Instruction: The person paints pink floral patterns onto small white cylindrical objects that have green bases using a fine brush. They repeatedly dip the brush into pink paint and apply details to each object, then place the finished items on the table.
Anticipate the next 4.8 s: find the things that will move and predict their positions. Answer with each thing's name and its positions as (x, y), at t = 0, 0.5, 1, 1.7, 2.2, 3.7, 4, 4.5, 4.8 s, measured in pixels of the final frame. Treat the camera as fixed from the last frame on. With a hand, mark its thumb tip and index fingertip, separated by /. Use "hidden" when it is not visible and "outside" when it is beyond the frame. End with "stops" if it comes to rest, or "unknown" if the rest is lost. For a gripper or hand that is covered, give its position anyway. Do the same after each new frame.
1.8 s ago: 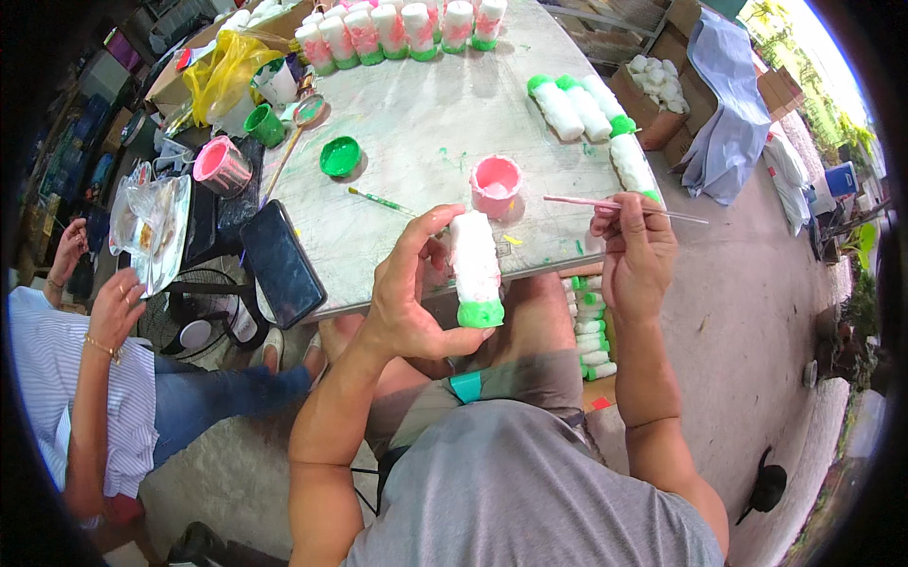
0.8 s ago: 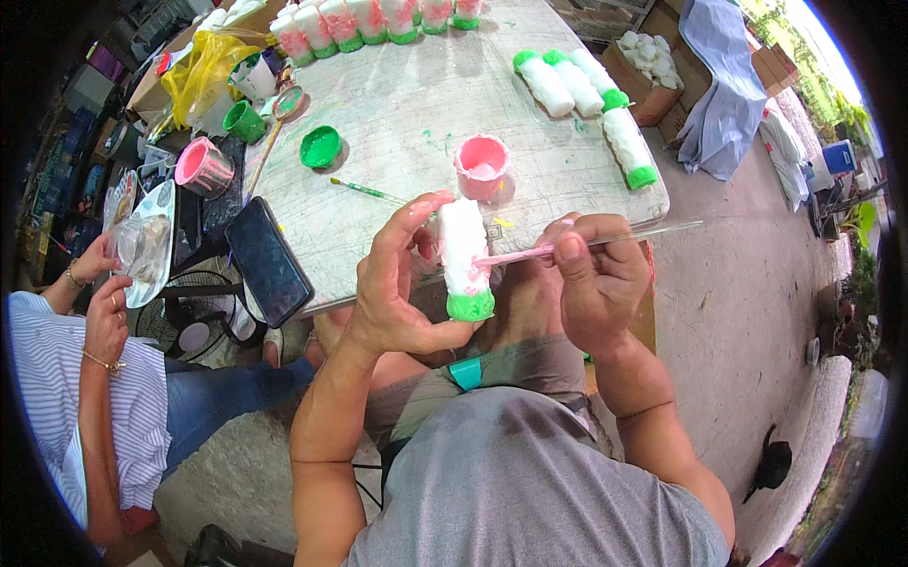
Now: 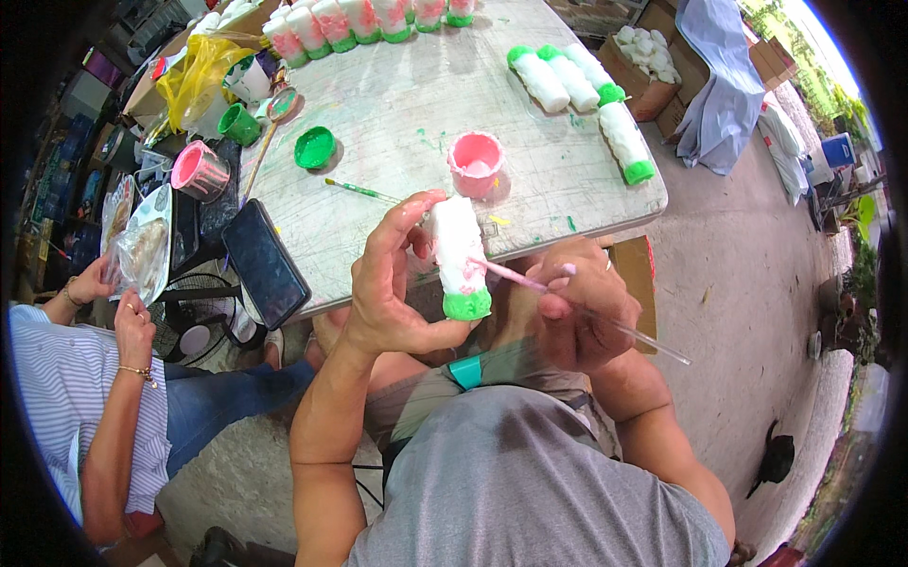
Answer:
fine paintbrush with pink tip: (579, 309) (574, 252) (578, 236) (560, 283) (586, 253) (587, 222) (513, 112) (578, 163) (582, 179)
white candle with green base: (460, 258) (459, 260) (460, 267) (461, 268) (463, 266) (447, 249) (424, 236) (441, 237) (444, 239)
left hand: (468, 313)/(419, 199) (469, 314)/(426, 200) (465, 311)/(439, 204) (467, 313)/(438, 204) (465, 310)/(441, 203) (461, 298)/(409, 185) (430, 299)/(396, 163) (458, 294)/(400, 161) (464, 294)/(409, 167)
right hand: (526, 294)/(549, 284) (564, 248)/(565, 245) (557, 235)/(559, 232) (556, 283)/(564, 270) (564, 248)/(567, 245) (570, 218)/(579, 215) (504, 135)/(511, 129) (567, 172)/(572, 154) (563, 171)/(569, 165)

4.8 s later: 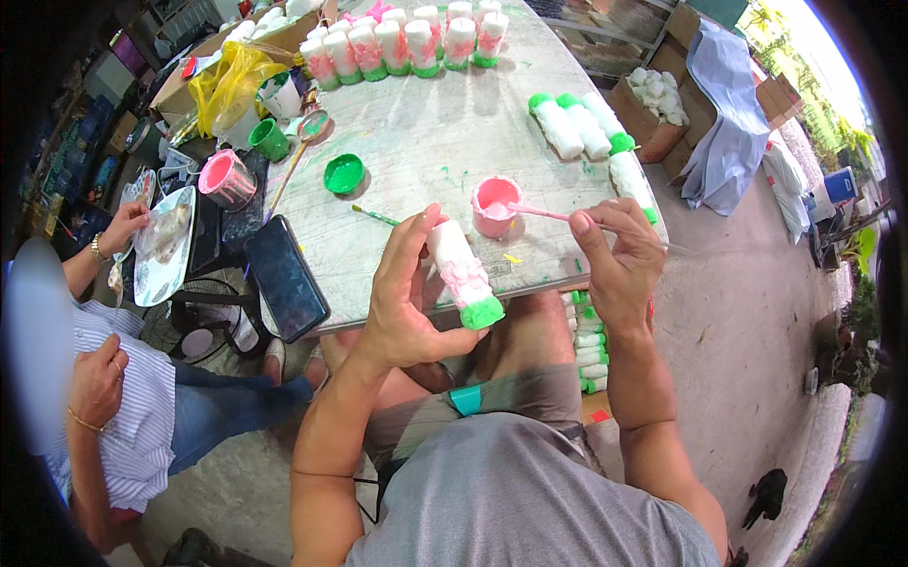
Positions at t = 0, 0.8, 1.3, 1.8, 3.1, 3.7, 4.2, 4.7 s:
fine paintbrush with pink tip: (592, 225) (561, 332) (560, 336) (573, 273) (585, 252) (548, 262) (544, 308) (582, 239)
white candle with green base: (463, 274) (471, 284) (468, 282) (470, 282) (470, 287) stops
left hand: (476, 326)/(436, 204) (473, 326)/(453, 226) (474, 327)/(443, 221) (473, 332)/(445, 221) (475, 333)/(447, 228) (473, 329)/(451, 226) stops
right hand: (575, 217)/(581, 212) (529, 313)/(540, 306) (535, 315)/(540, 315) (571, 271)/(566, 265) (569, 251)/(564, 250) (533, 267)/(543, 253) (522, 299)/(533, 294) (551, 236)/(548, 233)

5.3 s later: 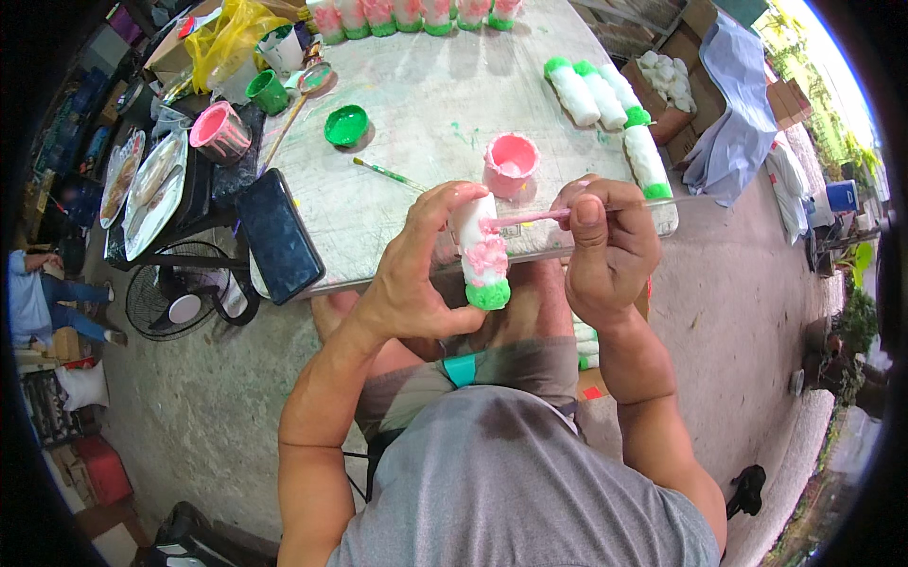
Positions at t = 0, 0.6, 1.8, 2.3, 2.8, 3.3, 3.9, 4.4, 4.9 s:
fine paintbrush with pink tip: (593, 211) (586, 231) (591, 241) (589, 238) (587, 279) (586, 291) (603, 269) (616, 264) (595, 269)
white candle with green base: (481, 251) (483, 249) (486, 254) (487, 254) (483, 253) (481, 250) (483, 247) (480, 240) (548, 287)
left hand: (477, 299)/(474, 188) (478, 298)/(468, 182) (496, 301)/(464, 189) (493, 302)/(465, 190) (489, 308)/(453, 184) (485, 309)/(444, 179) (478, 305)/(447, 177) (474, 297)/(442, 170) (495, 317)/(533, 317)
right hand: (578, 204)/(573, 199) (574, 222)/(575, 211) (566, 228)/(571, 227) (582, 224)/(581, 221) (558, 260)/(567, 249) (556, 274)/(563, 267) (629, 265)/(611, 257) (631, 267)/(619, 253) (558, 300)/(564, 263)

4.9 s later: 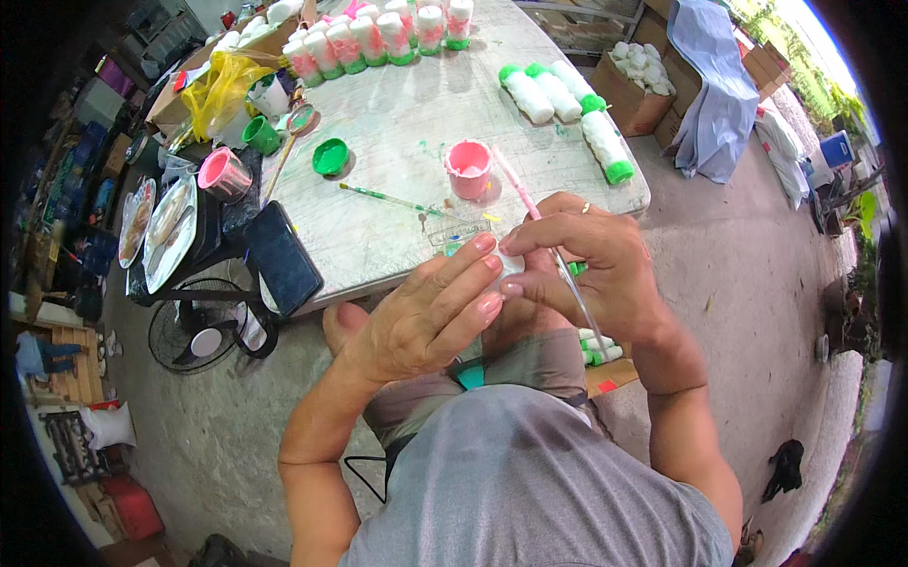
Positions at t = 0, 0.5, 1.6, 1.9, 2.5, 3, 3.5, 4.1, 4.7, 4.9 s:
fine paintbrush with pink tip: (549, 244) (551, 241) (557, 199) (614, 168) outside outside (520, 61) (580, 237) (504, 141) (487, 150)
white candle with green base: (508, 266) (482, 331) (474, 331) (502, 241) (509, 0) (485, 10) stops
white candle with green base: (526, 94) (526, 94) (526, 94) (526, 94) (526, 94) (526, 94) (533, 97) (524, 293) (375, 235) (386, 225)
left hand: (474, 306)/(495, 294) (479, 356)/(443, 290) (491, 353)/(449, 222) (476, 301)/(430, 183) (436, 242)/(377, 176) (432, 247)/(379, 178) (431, 242)/(381, 175) (510, 375)/(470, 209) (306, 250)/(374, 202) (323, 221)/(397, 196)
right hand: (520, 277)/(518, 242) (516, 260)/(516, 246) (522, 241)/(509, 214) (559, 144)/(549, 121) outside outside (555, 129)/(512, 72) (528, 392)/(560, 235) (511, 145)/(507, 129) (483, 150)/(488, 142)

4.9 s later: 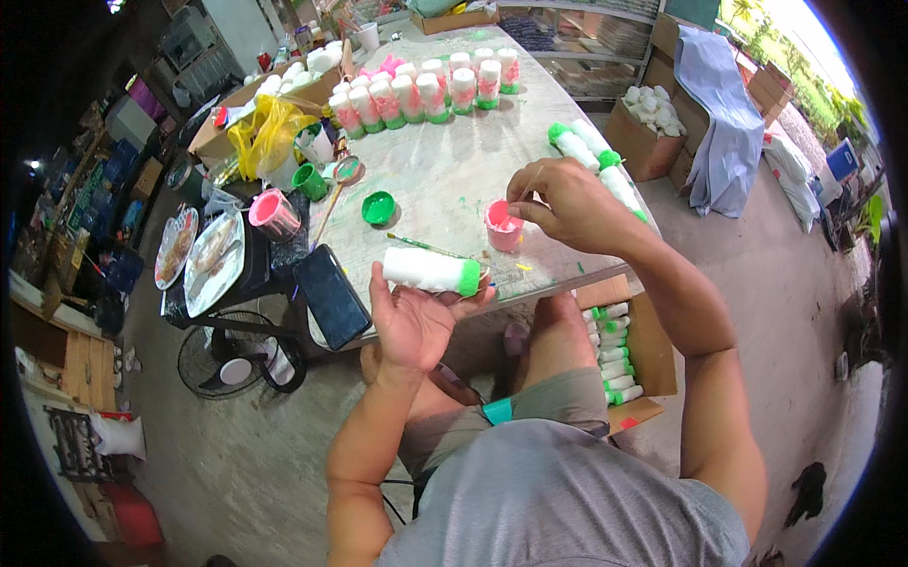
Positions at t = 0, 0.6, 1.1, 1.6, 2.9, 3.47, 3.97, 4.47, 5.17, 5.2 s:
fine paintbrush with pink tip: (516, 207) (575, 211) (592, 214) (589, 260) (599, 293) (577, 287) (573, 283) stops
white candle with green base: (431, 272) (448, 271) (463, 276) (461, 293) (487, 302) (486, 299) (486, 301) (485, 303) (491, 310) (491, 311)
left hand: (372, 267)/(438, 247) (458, 305)/(436, 234) (488, 327)/(438, 229) (476, 351)/(444, 240) (500, 355)/(450, 248) (495, 346)/(449, 247) (497, 352)/(447, 249) (498, 353)/(446, 250) (494, 364)/(458, 253) (494, 364)/(460, 252)
right hand: (513, 208)/(516, 199) (578, 212)/(576, 202) (587, 210)/(582, 211) (613, 281)/(603, 259) (626, 317)/(590, 277) (565, 288)/(559, 281) (569, 279)/(561, 279) (567, 270)/(557, 272) (570, 273)/(560, 276) (563, 277)/(555, 280)

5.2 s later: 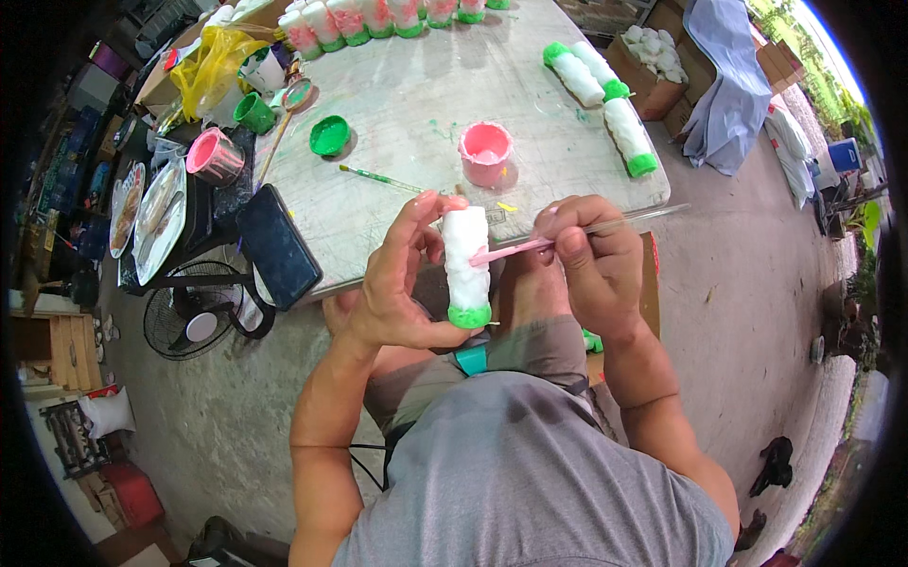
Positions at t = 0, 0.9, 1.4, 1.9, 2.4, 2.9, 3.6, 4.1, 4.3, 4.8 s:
fine paintbrush with pink tip: (579, 234) (589, 243) (591, 151) (564, 114) (614, 174) (570, 265) (571, 274) (560, 319) stops
white candle with green base: (467, 266) (471, 283) (455, 261) (450, 248) (447, 248) (451, 254) (450, 260) stops
left hand: (469, 325)/(428, 190) (475, 336)/(451, 208) (464, 322)/(421, 188) (462, 308)/(407, 173) (463, 309)/(402, 173) (475, 310)/(385, 197) (473, 316)/(387, 202) (478, 307)/(385, 214) (476, 303)/(387, 215) (476, 299)/(392, 220)
right hand: (562, 230)/(550, 231) (565, 248)/(557, 245) (550, 155)/(556, 149) (527, 132)/(530, 124) (592, 172)/(593, 162) (571, 264)/(557, 255) (572, 276)/(560, 270) (539, 312)/(539, 303) (540, 310)/(541, 306) (533, 309)/(541, 305)

